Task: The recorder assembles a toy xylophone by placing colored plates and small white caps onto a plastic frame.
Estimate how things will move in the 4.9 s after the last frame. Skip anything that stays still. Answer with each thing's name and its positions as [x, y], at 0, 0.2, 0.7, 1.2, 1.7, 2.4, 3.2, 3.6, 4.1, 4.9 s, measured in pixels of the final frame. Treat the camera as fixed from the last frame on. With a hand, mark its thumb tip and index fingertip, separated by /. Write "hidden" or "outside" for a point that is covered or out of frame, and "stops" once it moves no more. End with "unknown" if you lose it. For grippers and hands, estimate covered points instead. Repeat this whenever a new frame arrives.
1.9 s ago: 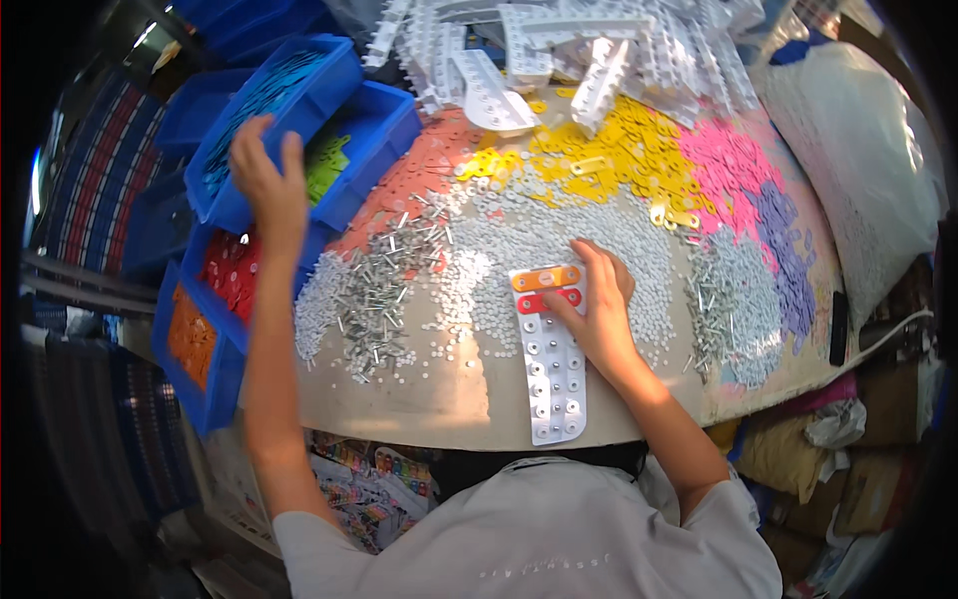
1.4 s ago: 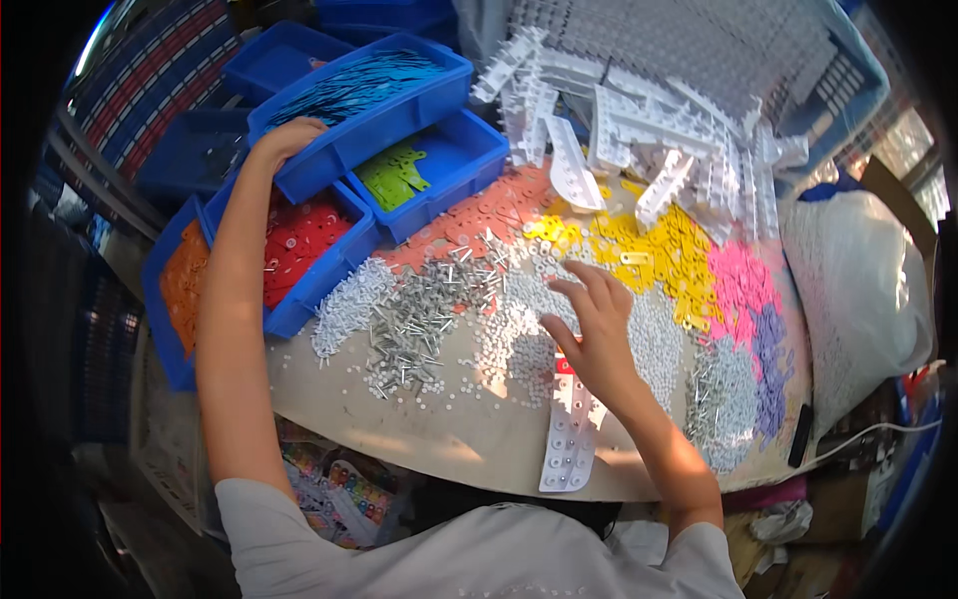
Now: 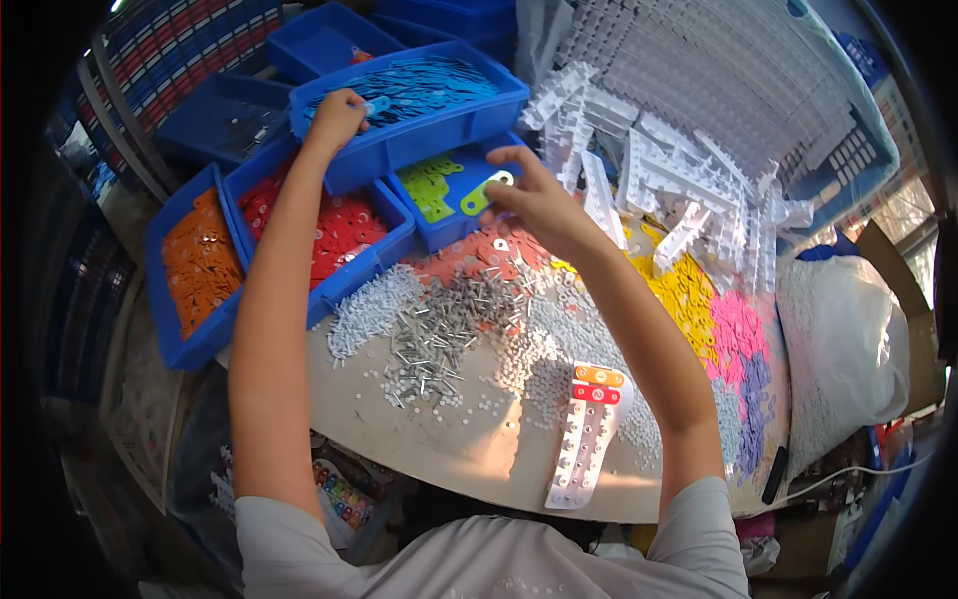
blue xylophone plate: [374, 105] [353, 108] [380, 112] [576, 408] [597, 410] stops
lime green xylophone plate: [486, 192] [560, 280] [641, 409] [582, 425] [591, 426] stops
salmon xylophone plate: hidden hidden hidden hidden hidden hidden [567, 299] [561, 313] [565, 405] [538, 432]
yellow xylophone plate: hidden hidden hidden hidden hidden hidden hidden hidden [670, 323] [590, 459]
left hand: [364, 108]/[364, 109] [352, 108]/[344, 109] [376, 110]/[378, 102] [554, 405]/[550, 401] [583, 409]/[580, 399] [535, 314]/[544, 311] [556, 299]/[547, 296] [545, 313]/[543, 309] [545, 387]/[549, 377] [532, 438]/[531, 415]
right hand: [486, 186]/[488, 165] [550, 284]/[552, 250] [636, 411]/[636, 390] [579, 426]/[588, 417] [574, 427]/[619, 385] [596, 417]/[616, 395] [636, 308]/[628, 299] [636, 321]/[637, 312] [670, 328]/[671, 327] [597, 465]/[598, 456]

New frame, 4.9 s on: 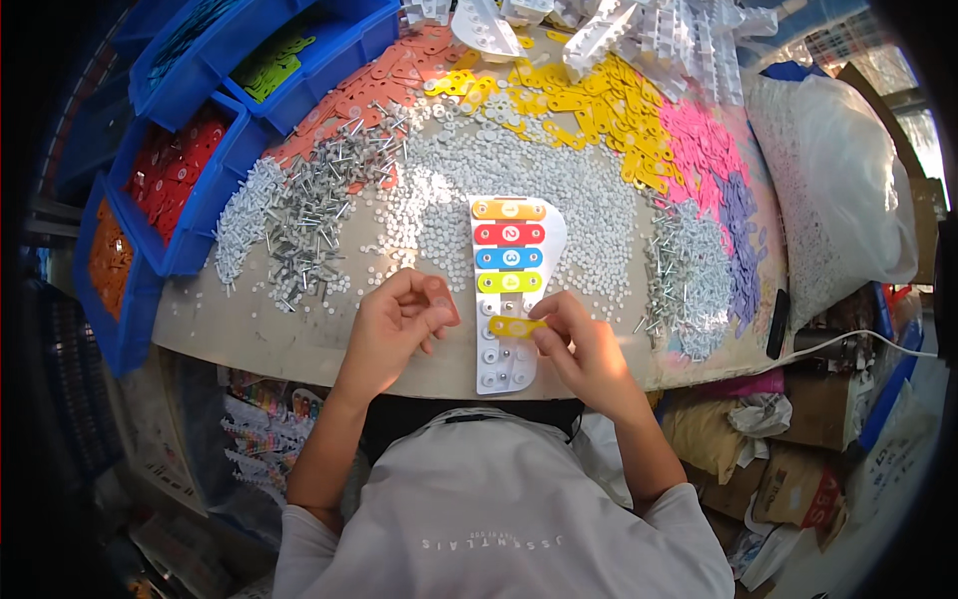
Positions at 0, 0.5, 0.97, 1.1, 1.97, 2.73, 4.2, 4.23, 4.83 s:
white plastic xylophone frame: [510, 295] [510, 295] [510, 295] [510, 295] [510, 295] [510, 295] [487, 276] [486, 275] [501, 273]
salmon xylophone plate: [442, 301] [500, 306] [514, 305] [513, 305] [508, 292] stops
pink xylophone plate: hidden hidden hidden hidden [688, 179] [500, 359] [500, 336] stops
purple xylophone plate: hidden hidden hidden hidden hidden hidden [730, 307] [729, 308] [505, 361]
left hand: [444, 310]/[440, 281] [486, 305]/[482, 301] [499, 301]/[492, 274] [490, 306]/[476, 271] [424, 309]/[425, 304] [487, 353]/[465, 305] [473, 379]/[446, 312] [474, 377]/[448, 310] [464, 350]/[442, 301]
right hand: [539, 331]/[539, 318] [524, 331]/[538, 321] [520, 333]/[552, 315] [521, 331]/[546, 316] [685, 183]/[694, 185] [505, 357]/[512, 348] [726, 309]/[731, 314] [723, 309]/[731, 314] [526, 362]/[534, 353]

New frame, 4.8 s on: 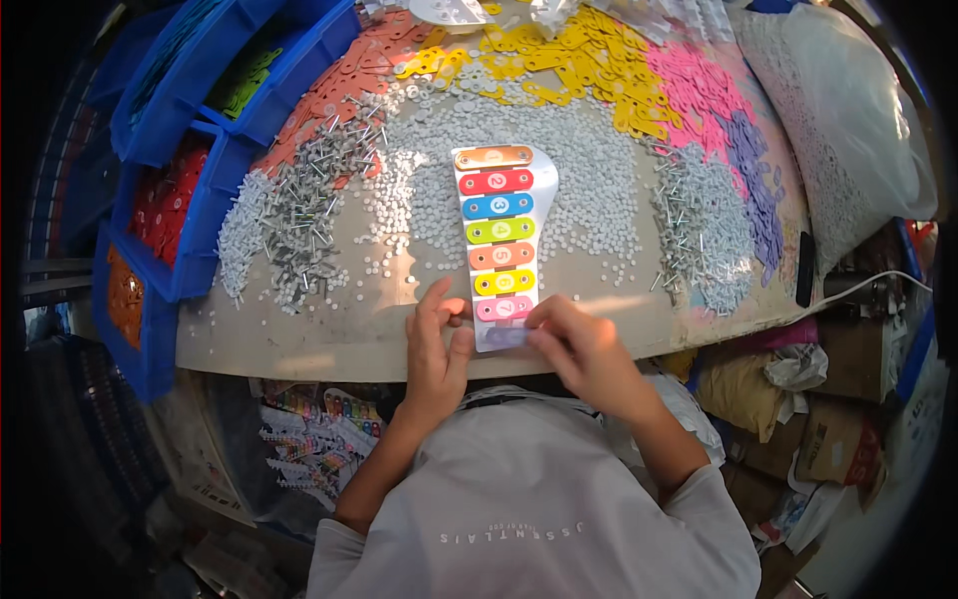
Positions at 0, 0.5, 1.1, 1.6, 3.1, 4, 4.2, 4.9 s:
small white cap pin: hidden hidden hidden [648, 282] [530, 157] hidden hidden [528, 156]
left hand: [472, 329]/[445, 282] [483, 335]/[450, 281] [479, 329]/[454, 288] [262, 289]/[259, 283] [451, 153]/[456, 155] [487, 156]/[467, 169] [488, 154]/[469, 165] [275, 184]/[271, 184]
right hand: [536, 334]/[543, 324] [521, 329]/[548, 318] [695, 285]/[702, 288] [643, 282]/[645, 289] [530, 151]/[537, 162] [524, 151]/[546, 173] [523, 154]/[551, 173] [709, 176]/[722, 178]

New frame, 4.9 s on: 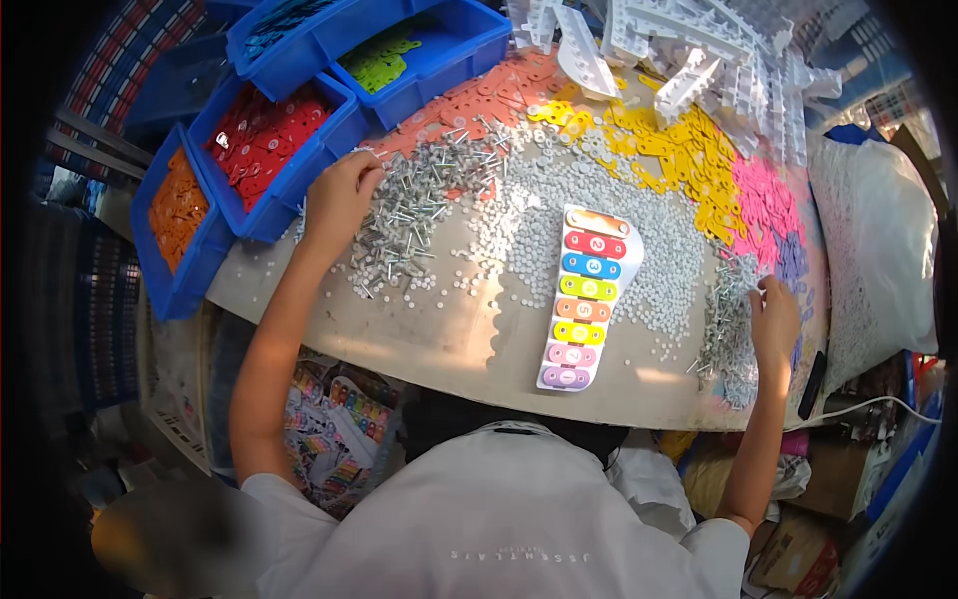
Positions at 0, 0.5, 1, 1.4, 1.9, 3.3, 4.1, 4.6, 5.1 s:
small white cap pin: hidden hidden [638, 250] [617, 242] hidden [615, 249] stops
left hand: [382, 169]/[378, 167] [378, 185]/[371, 182] [544, 236]/[544, 237] [572, 234]/[573, 235] [584, 236]/[559, 233] [361, 192]/[357, 190] [545, 262]/[552, 262] [566, 250]/[566, 250] [572, 258]/[558, 237]
right hand: [755, 285]/[765, 289] [752, 306]/[756, 309] [645, 257]/[653, 254] [621, 247]/[632, 247] [612, 247]/[627, 246] [748, 328]/[752, 324] [754, 326]/[754, 320] [636, 275]/[644, 270] [613, 270]/[636, 261]

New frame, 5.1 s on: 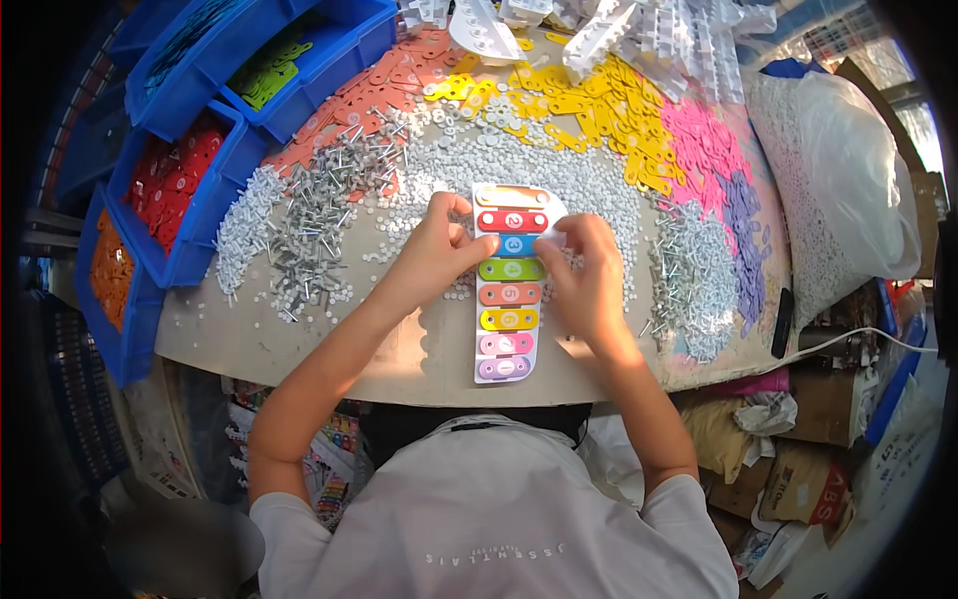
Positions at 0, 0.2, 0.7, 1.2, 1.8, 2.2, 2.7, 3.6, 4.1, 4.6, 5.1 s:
small white cap pin: hidden hidden hidden hidden [629, 257] [547, 267] [540, 269] stops
left hand: [494, 237]/[477, 217] [502, 237]/[476, 217] [489, 236]/[470, 216] [402, 284]/[399, 278] [266, 230]/[273, 220] [257, 228]/[252, 219] [465, 268]/[471, 262] [489, 264]/[476, 247] [441, 300]/[439, 275] [265, 254]/[266, 247] [255, 238]/[252, 232]
right hand: [541, 242]/[564, 229] [537, 243]/[571, 203] [525, 240]/[552, 202] [663, 243]/[663, 236] [633, 261]/[640, 260] [550, 282]/[556, 271] [537, 275]/[551, 274] [521, 262]/[536, 278] [661, 250]/[663, 240] [690, 262]/[693, 261] [595, 327]/[589, 315]

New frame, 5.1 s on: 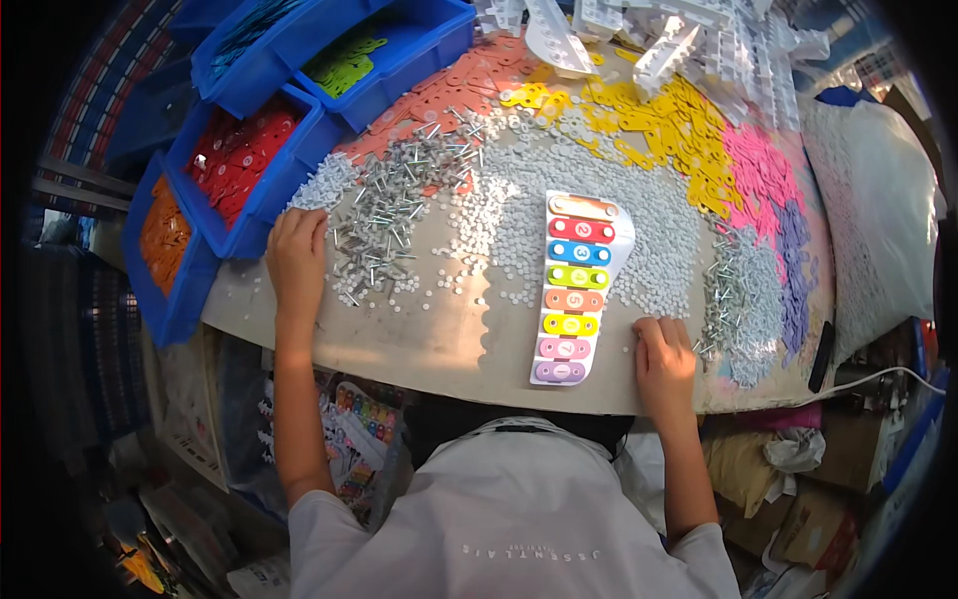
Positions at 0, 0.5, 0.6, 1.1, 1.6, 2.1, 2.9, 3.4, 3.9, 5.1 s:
small white cap pin: hidden [459, 296] [468, 298] [513, 310] [555, 294] hidden hidden [555, 297] stops
small white cap pin: hidden [623, 295] [615, 288] [596, 298] [593, 300] hidden hidden [594, 301] stops
left hand: [323, 222]/[321, 216] [450, 301]/[447, 284] [463, 310]/[466, 292] [505, 326]/[510, 300] [550, 297]/[552, 294] [558, 295]/[544, 276] [564, 294]/[559, 260] [494, 323]/[495, 315] [324, 237]/[322, 233] [540, 326]/[543, 324]
right hand: [646, 342]/[642, 330] [627, 307]/[631, 299] [615, 300]/[621, 292] [597, 314]/[602, 305] [594, 302]/[606, 312] [597, 294]/[596, 309] [582, 293]/[580, 322] [748, 268]/[752, 262] [756, 271]/[758, 276] [604, 331]/[609, 323]

